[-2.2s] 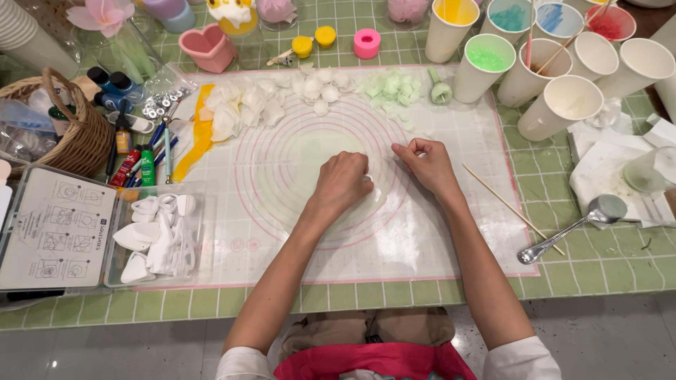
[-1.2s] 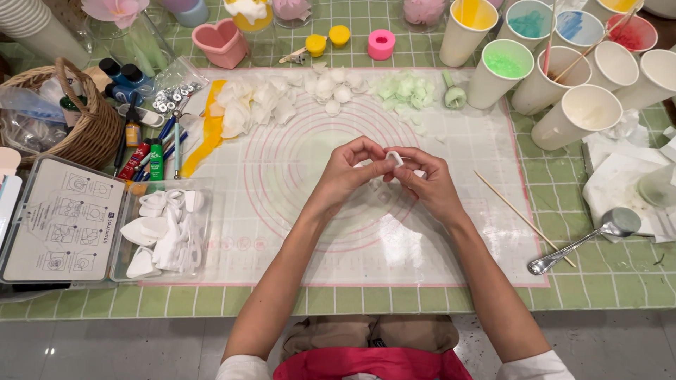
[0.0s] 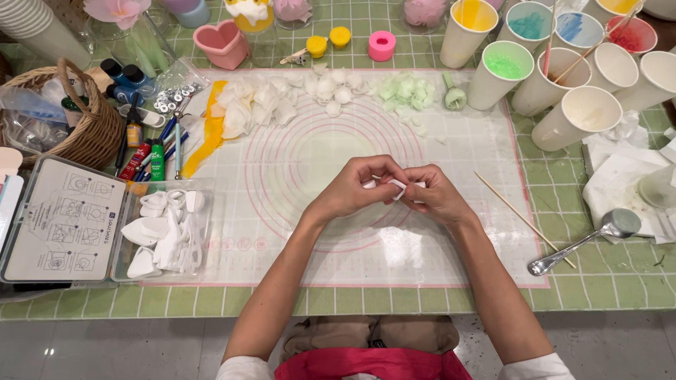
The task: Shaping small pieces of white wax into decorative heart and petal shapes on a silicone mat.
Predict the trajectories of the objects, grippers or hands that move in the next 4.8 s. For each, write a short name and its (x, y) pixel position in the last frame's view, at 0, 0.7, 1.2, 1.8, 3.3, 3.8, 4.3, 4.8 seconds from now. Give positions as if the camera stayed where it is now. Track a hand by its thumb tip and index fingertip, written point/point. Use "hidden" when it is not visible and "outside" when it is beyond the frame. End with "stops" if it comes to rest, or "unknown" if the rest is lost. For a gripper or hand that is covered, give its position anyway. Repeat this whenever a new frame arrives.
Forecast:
white teardrop petal cutter: (398, 190) (397, 175) (396, 171) (412, 247) stops
white petal mold, convex half: (369, 184) (365, 172) hidden hidden hidden hidden (361, 147) (388, 161)
white petal mold, concave half: (420, 185) (414, 192) hidden hidden (391, 168) (388, 166) (397, 160) (393, 165)
left hand: (397, 190)/(403, 187) (393, 174)/(401, 167) (389, 172)/(399, 159) (404, 184)/(412, 177) (387, 167)/(384, 166) (386, 166)/(377, 166) (359, 144)/(359, 133) (390, 164)/(385, 155)
right hand: (408, 187)/(389, 186) (407, 168)/(386, 174) (408, 161)/(402, 176) (424, 146)/(415, 152) (403, 157)/(390, 157) (395, 164)/(385, 160) (410, 154)/(393, 146) (405, 154)/(389, 148)

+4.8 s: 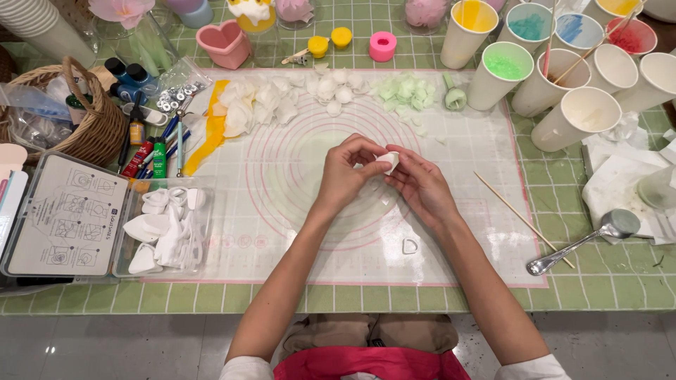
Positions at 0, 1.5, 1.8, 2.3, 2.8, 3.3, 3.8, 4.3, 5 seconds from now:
white petal mold, convex half: (388, 160) (399, 156) (402, 158) (402, 159) (391, 151) (369, 142) (372, 163) (353, 156) (360, 165)
white petal mold, concave half: (392, 165) (400, 161) (403, 161) (403, 161) (395, 154) (398, 160) (410, 155) (417, 167) hidden
left hand: (389, 164)/(385, 154) (407, 172)/(404, 142) (408, 166)/(406, 146) (407, 165)/(405, 147) (390, 151)/(389, 130) (358, 134)/(367, 132) (399, 161)/(400, 148) (380, 147)/(375, 150) (388, 156)/(381, 161)
right hand: (404, 154)/(388, 148) (405, 163)/(393, 148) (406, 164)/(396, 150) (407, 161)/(397, 151) (411, 155)/(393, 139) (409, 159)/(397, 147) (413, 158)/(412, 157) (424, 157)/(415, 160) (395, 166)/(397, 160)

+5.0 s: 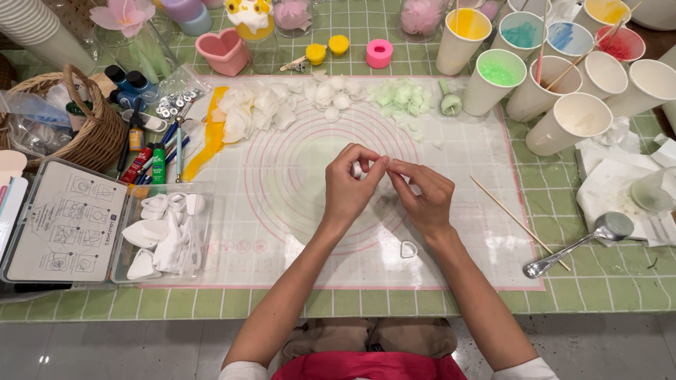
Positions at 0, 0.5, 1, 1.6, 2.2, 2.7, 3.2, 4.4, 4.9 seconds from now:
white teardrop petal cutter: (408, 249) (408, 249) (408, 249) (411, 250) (364, 171) (362, 172) (365, 177) hidden (364, 171)
thin pale wax petal: (388, 160) (391, 162) (400, 152) (445, 149) (439, 142) stops
left hand: (385, 159)/(378, 165) (387, 159)/(380, 166) (390, 157)/(380, 146) (406, 265)/(411, 246) (369, 181)/(362, 166) (368, 181)/(362, 168) (360, 174)/(360, 167) (362, 171)/(355, 168) (370, 181)/(357, 167)
right hand: (392, 169)/(393, 164) (395, 167)/(399, 160) (407, 161)/(409, 153) (455, 153)/(455, 148) (387, 175)/(381, 164) (379, 183)/(371, 173) (380, 177)/(371, 174) (373, 176)/(370, 179) (403, 156)/(390, 154)

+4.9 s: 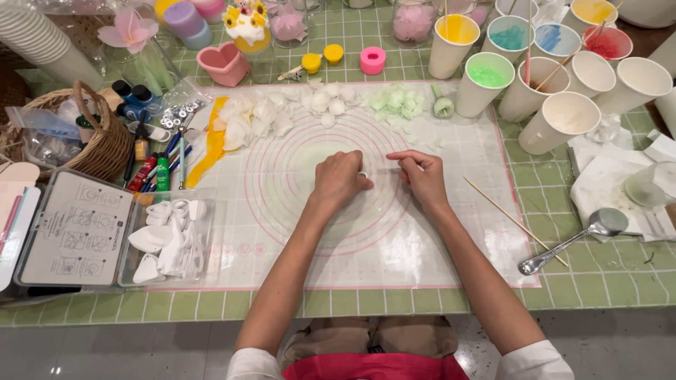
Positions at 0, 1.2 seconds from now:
left hand: (369, 185)/(357, 172) (379, 159)/(370, 161)
right hand: (402, 160)/(388, 158) (379, 174)/(377, 155)

